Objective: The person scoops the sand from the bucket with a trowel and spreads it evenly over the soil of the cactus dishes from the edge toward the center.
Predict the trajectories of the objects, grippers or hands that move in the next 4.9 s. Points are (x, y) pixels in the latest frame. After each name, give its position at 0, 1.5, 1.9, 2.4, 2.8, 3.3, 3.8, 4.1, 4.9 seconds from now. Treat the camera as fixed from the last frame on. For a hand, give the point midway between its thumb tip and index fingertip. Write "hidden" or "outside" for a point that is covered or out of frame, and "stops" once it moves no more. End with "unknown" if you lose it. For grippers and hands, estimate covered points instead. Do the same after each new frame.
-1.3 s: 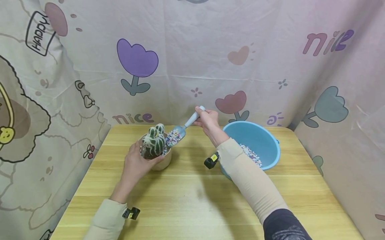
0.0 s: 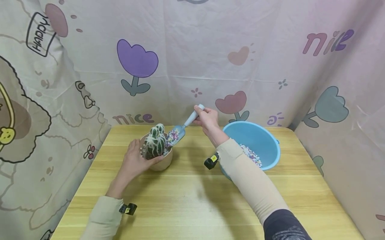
right hand: (191, 106) (191, 105) (190, 105) (190, 104) (190, 103) (188, 102) (186, 101) (185, 101) (190, 98)

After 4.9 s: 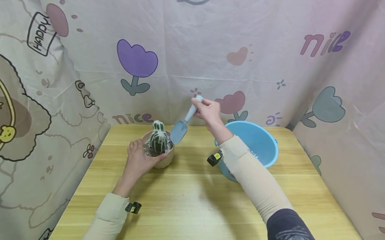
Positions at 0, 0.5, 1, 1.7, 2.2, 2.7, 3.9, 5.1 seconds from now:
light blue plastic trowel: (185, 122) (194, 119) (201, 116) (223, 112) (244, 113) (250, 121) (248, 135) (243, 147)
left hand: (148, 147) (147, 144) (153, 131) (178, 125) (204, 132) (213, 138) (219, 142) (220, 142)
right hand: (189, 98) (203, 95) (212, 93) (236, 90) (259, 91) (261, 100) (250, 119) (245, 128)

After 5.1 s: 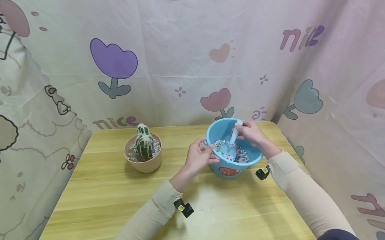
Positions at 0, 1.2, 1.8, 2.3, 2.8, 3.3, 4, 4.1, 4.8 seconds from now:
light blue plastic trowel: (231, 144) (233, 142) (237, 139) (238, 135) (237, 132) (231, 126) (212, 121) (209, 122) (190, 124)
left hand: (208, 142) (207, 142) (207, 141) (208, 142) (208, 142) (206, 142) (184, 147) (180, 146) (140, 132)
right hand: (232, 126) (240, 120) (245, 118) (248, 115) (251, 112) (245, 107) (226, 102) (223, 102) (204, 103)

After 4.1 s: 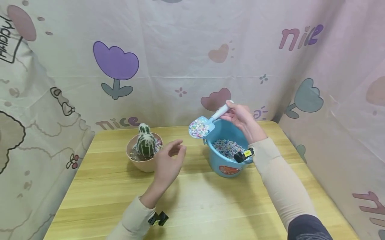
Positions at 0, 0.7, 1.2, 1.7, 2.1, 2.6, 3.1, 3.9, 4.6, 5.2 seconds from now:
light blue plastic trowel: (209, 121) (190, 123) (183, 124) (178, 126) stops
left hand: (180, 145) (141, 130) (130, 140) (130, 148) (132, 150) (135, 150) stops
right hand: (223, 101) (204, 103) (196, 105) (191, 108) (189, 108) (186, 109) stops

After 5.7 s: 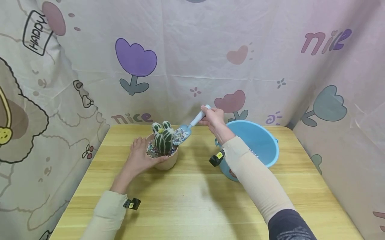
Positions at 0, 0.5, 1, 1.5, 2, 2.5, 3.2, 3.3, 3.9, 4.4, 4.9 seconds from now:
right hand: (198, 107) (199, 107) (198, 106) (197, 106) (198, 105) (199, 104) (199, 103) (200, 103) (199, 102) (197, 101) (195, 99)

